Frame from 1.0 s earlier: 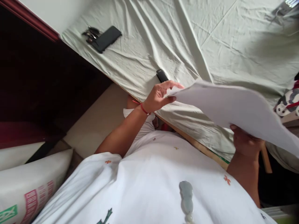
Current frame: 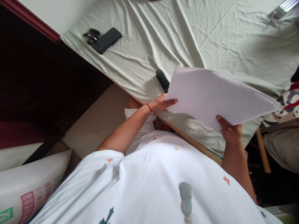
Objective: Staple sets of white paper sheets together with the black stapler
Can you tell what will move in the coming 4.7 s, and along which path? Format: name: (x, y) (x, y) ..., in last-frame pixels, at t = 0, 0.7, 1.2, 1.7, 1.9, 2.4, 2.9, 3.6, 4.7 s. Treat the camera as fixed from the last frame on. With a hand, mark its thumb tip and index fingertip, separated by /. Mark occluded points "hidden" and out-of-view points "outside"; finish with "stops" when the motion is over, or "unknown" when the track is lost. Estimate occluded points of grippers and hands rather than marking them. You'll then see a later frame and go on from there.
stack of white paper sheets: (215, 96) (207, 100) (207, 103) (195, 109) (196, 109) (197, 108) (199, 102) (198, 101) (203, 112)
left hand: (178, 102)/(176, 104) (178, 104)/(177, 104) (177, 106)/(174, 104) (170, 103)/(171, 97) (171, 102)/(168, 102) (169, 101)/(164, 101) (159, 98)/(158, 93) (159, 95)/(169, 86) (165, 99)/(166, 104)
right hand: (216, 117)/(220, 113) (214, 121)/(218, 117) (212, 122)/(218, 116) (208, 120)/(209, 119) (207, 119)/(209, 119) (207, 120)/(209, 119) (207, 115)/(211, 115) (202, 116)/(205, 117) (213, 128)/(217, 126)

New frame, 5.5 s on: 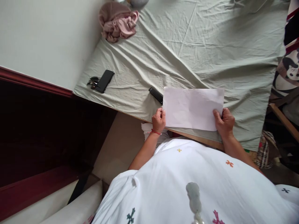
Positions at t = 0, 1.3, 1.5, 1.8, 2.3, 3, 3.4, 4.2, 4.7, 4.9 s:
left hand: (164, 110)/(165, 112) (166, 112)/(164, 110) (166, 112)/(164, 109) (166, 115)/(162, 107) (165, 118)/(161, 106) (165, 113)/(160, 105) (165, 112)/(160, 105) (165, 113)/(158, 105) (165, 111)/(158, 105) (162, 109)/(158, 106)

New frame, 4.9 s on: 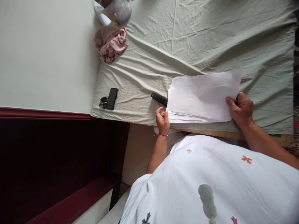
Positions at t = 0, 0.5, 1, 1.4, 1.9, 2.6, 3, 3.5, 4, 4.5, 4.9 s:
stack of white paper sheets: (203, 98) (203, 98) (204, 97) (204, 99) (203, 98) (213, 101) (222, 99) (215, 95) (213, 95) (210, 102) (207, 93)
left hand: (167, 111)/(163, 108) (170, 109)/(164, 108) (170, 110)/(169, 114) (168, 109)/(168, 113) (169, 111)/(169, 114) (175, 112)/(169, 109) (175, 107)/(171, 104) (177, 109)/(171, 103) (177, 108)/(175, 107) (178, 113)/(176, 107) (177, 107)/(176, 105)
right hand: (226, 99)/(231, 101) (226, 99)/(231, 101) (227, 99)/(231, 101) (226, 99)/(230, 101) (224, 101)/(226, 98) (234, 108)/(235, 105) (245, 103)/(252, 95) (228, 101)/(232, 93) (231, 98)/(230, 90) (226, 103)/(221, 99) (220, 96)/(221, 94)

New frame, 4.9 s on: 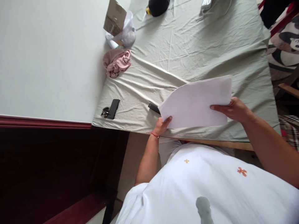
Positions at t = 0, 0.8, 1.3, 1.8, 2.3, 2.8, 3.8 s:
stack of white paper sheets: (199, 104) (195, 114) (191, 111) (192, 111) (193, 110) (201, 117) (196, 114)
left hand: (172, 117)/(172, 115) (168, 119)/(166, 120) (153, 121)/(151, 115) (154, 120)/(158, 108) (156, 121)/(158, 108) (156, 123)/(161, 121) (169, 121)/(170, 120)
right hand: (209, 107)/(210, 105) (208, 116)/(212, 116) (205, 113)/(206, 113) (205, 114)/(206, 115) (205, 114)/(206, 115) (221, 119)/(220, 121) (218, 111)/(218, 112)

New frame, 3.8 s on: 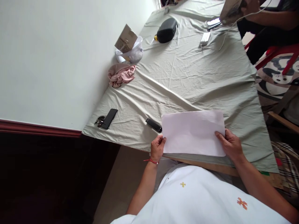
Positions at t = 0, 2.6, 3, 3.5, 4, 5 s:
stack of white paper sheets: (193, 133) (200, 127) (200, 127) (198, 130) stops
left hand: (166, 138)/(167, 136) (168, 140)/(167, 140) (165, 137)/(163, 144) (165, 135)/(164, 139) (163, 135)/(163, 140) (164, 137)/(164, 138)

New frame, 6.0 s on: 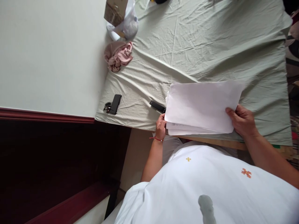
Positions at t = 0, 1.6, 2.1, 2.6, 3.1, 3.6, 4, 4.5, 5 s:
stack of white paper sheets: (203, 108) (206, 113) (206, 111) (206, 106) (200, 109) (200, 110) (198, 110) (196, 108) (198, 107)
left hand: (166, 117)/(168, 115) (174, 123)/(172, 115) (174, 122)/(171, 119) (174, 117)/(174, 116) (172, 113)/(173, 110) (167, 115)/(165, 114) (163, 116)/(164, 116) (157, 117)/(157, 108) (159, 119)/(163, 107)

